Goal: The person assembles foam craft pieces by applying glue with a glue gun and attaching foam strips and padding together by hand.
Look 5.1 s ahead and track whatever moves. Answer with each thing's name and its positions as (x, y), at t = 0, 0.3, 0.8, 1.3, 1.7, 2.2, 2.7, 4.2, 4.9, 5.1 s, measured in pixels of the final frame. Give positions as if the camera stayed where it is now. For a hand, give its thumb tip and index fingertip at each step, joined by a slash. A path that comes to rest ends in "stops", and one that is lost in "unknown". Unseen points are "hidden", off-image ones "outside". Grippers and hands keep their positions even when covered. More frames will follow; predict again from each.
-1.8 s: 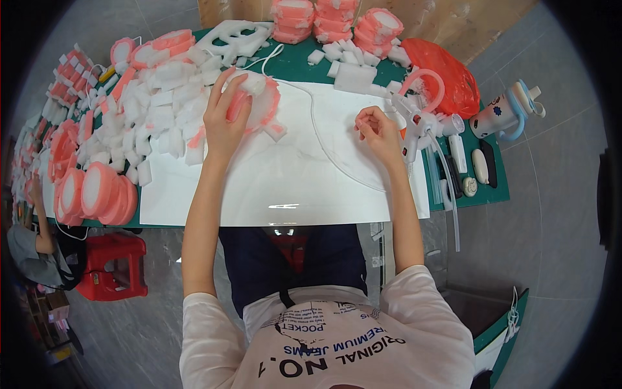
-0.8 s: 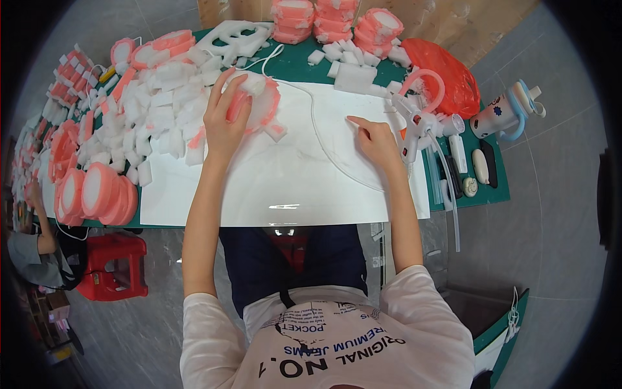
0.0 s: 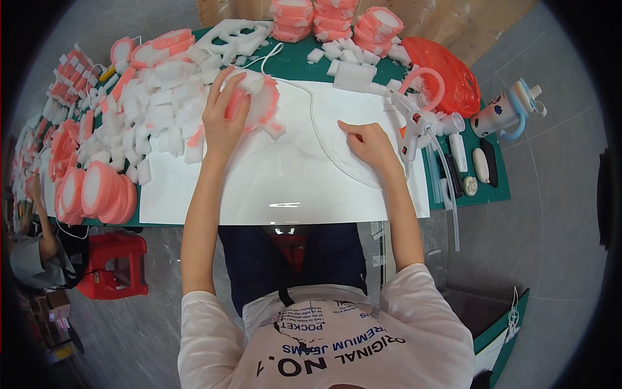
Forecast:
left hand: (245, 98)/(245, 76) (245, 98)/(246, 76) (245, 98)/(244, 76) (246, 99)/(246, 78) (247, 99)/(249, 79) (254, 97)/(256, 78) (263, 98)/(265, 80) (251, 97)/(253, 76) (242, 96)/(238, 74) (242, 97)/(237, 75)
right hand: (355, 137)/(342, 123) (354, 137)/(338, 124) (347, 132)/(338, 120) (350, 126)/(353, 127) (349, 156)/(361, 164) (446, 210)/(444, 214) (496, 182)/(500, 177) (495, 186)/(500, 182) (492, 186)/(500, 184) (507, 189)/(511, 187)

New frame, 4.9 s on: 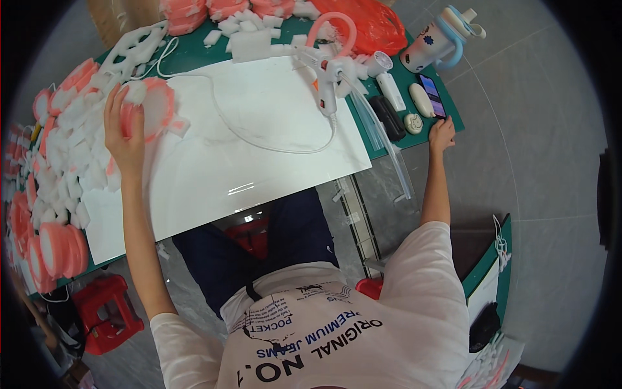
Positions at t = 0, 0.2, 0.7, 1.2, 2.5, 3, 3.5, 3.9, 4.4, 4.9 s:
left hand: (136, 108)/(126, 89) (136, 109)/(125, 91) (140, 105)/(130, 90) (149, 108)/(141, 88) (157, 107)/(151, 100) (163, 106)/(158, 97) (138, 127)/(138, 113) (84, 168)/(94, 140) (148, 104)/(137, 87) (146, 109)/(137, 90)
right hand: (441, 119)/(449, 116) (457, 119)/(461, 116) unknown

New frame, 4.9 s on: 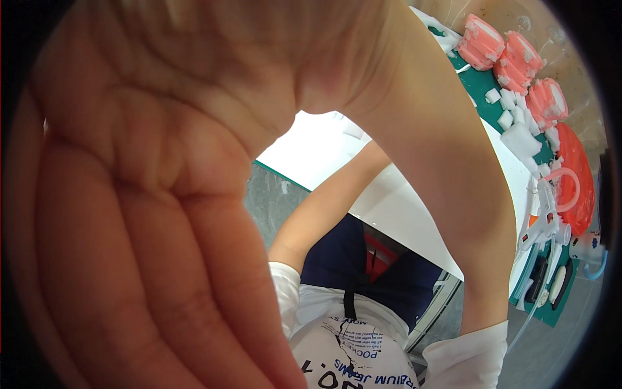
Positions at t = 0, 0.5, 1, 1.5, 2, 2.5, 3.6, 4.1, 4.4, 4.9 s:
right hand: (124, 2)/(147, 227) outside/(210, 217) (207, 341)/(252, 330) (343, 320)/(356, 327) (377, 281)/(385, 305) (397, 278)/(392, 295) (366, 280)/(370, 290) (478, 188)/(484, 161) (463, 128)/(466, 100) (462, 121)/(465, 98)

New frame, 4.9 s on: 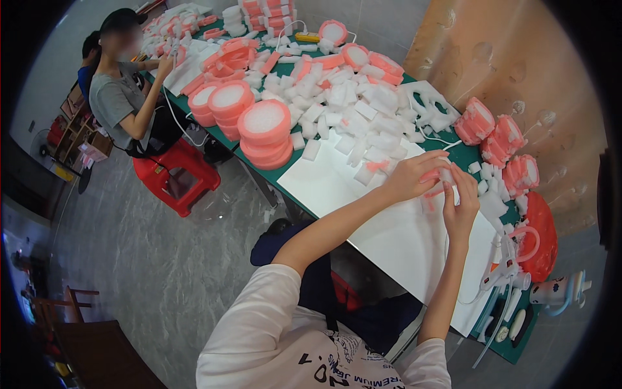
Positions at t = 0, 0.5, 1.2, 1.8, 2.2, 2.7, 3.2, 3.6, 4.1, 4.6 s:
pink-rimmed round foam piece with white tabs: (434, 182) (435, 182) (434, 182) (434, 179) (437, 178) (430, 179) (439, 194) stops
white hot glue gun: (502, 269) (502, 269) (502, 269) (502, 269) (502, 269) (502, 265) (483, 260) (470, 241) (470, 238) (469, 244)
left hand: (436, 182)/(446, 167) (436, 187)/(449, 166) (433, 190)/(442, 152) (427, 184)/(435, 150) (432, 182)/(432, 144) (430, 174)/(433, 146) (433, 193)/(441, 173) (434, 198)/(442, 181) stops
right hand: (447, 184)/(453, 167) (445, 194)/(453, 175) (432, 194)/(448, 173) (430, 201)/(456, 182) (477, 292)/(492, 291) (488, 266)/(494, 264) (463, 267)/(464, 259) (449, 249)/(450, 252) (450, 247)/(453, 246) (449, 252)/(452, 252)

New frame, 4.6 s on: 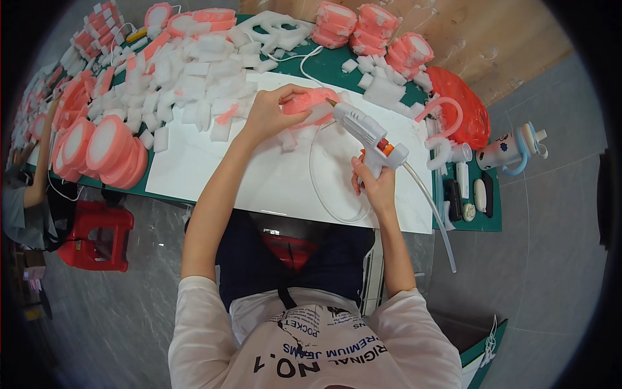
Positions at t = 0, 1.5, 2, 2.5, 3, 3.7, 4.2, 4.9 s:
pink-rimmed round foam piece with white tabs: (311, 106) (315, 105) (313, 104) (315, 105) (326, 101) (310, 105) (307, 107) (305, 106)
white hot glue gun: (371, 141) (431, 148) (428, 144) stops
small white foam block: hidden hidden hidden hidden (216, 59) (329, 85) (324, 92) (321, 90)
right hand: (354, 160)/(359, 159) (425, 162)/(442, 156) (268, 172)/(256, 156) (233, 92)/(229, 83) (225, 66)/(223, 56) (334, 96)/(332, 78) (327, 102)/(324, 82) (323, 99)/(320, 82)

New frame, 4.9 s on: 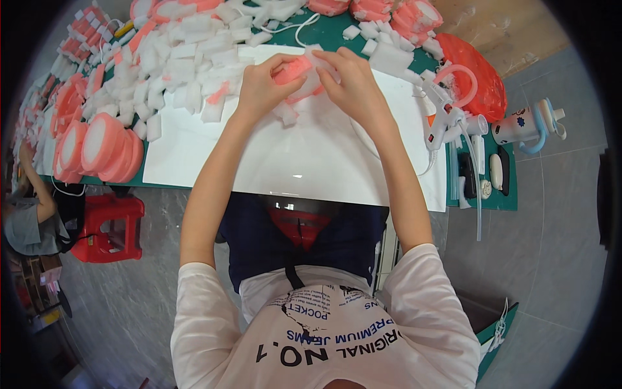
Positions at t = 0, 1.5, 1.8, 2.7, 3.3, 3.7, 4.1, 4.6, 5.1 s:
white hot glue gun: (441, 114) (441, 114) (441, 114) (441, 108) (433, 95) (433, 91) stops
small white foam block: (318, 60) (328, 83) (325, 74) (314, 62) stops
left hand: (302, 80)/(295, 62) (301, 88)/(316, 58) (302, 82)/(317, 54) (293, 76)/(309, 51) stops
right hand: (321, 70)/(315, 51) (326, 106)/(330, 71) (427, 156)/(434, 147) (434, 114)/(428, 121) (429, 100)/(426, 112) (428, 95)/(426, 106) (425, 91)/(425, 101) (426, 90)/(427, 101) (427, 94)/(430, 104)

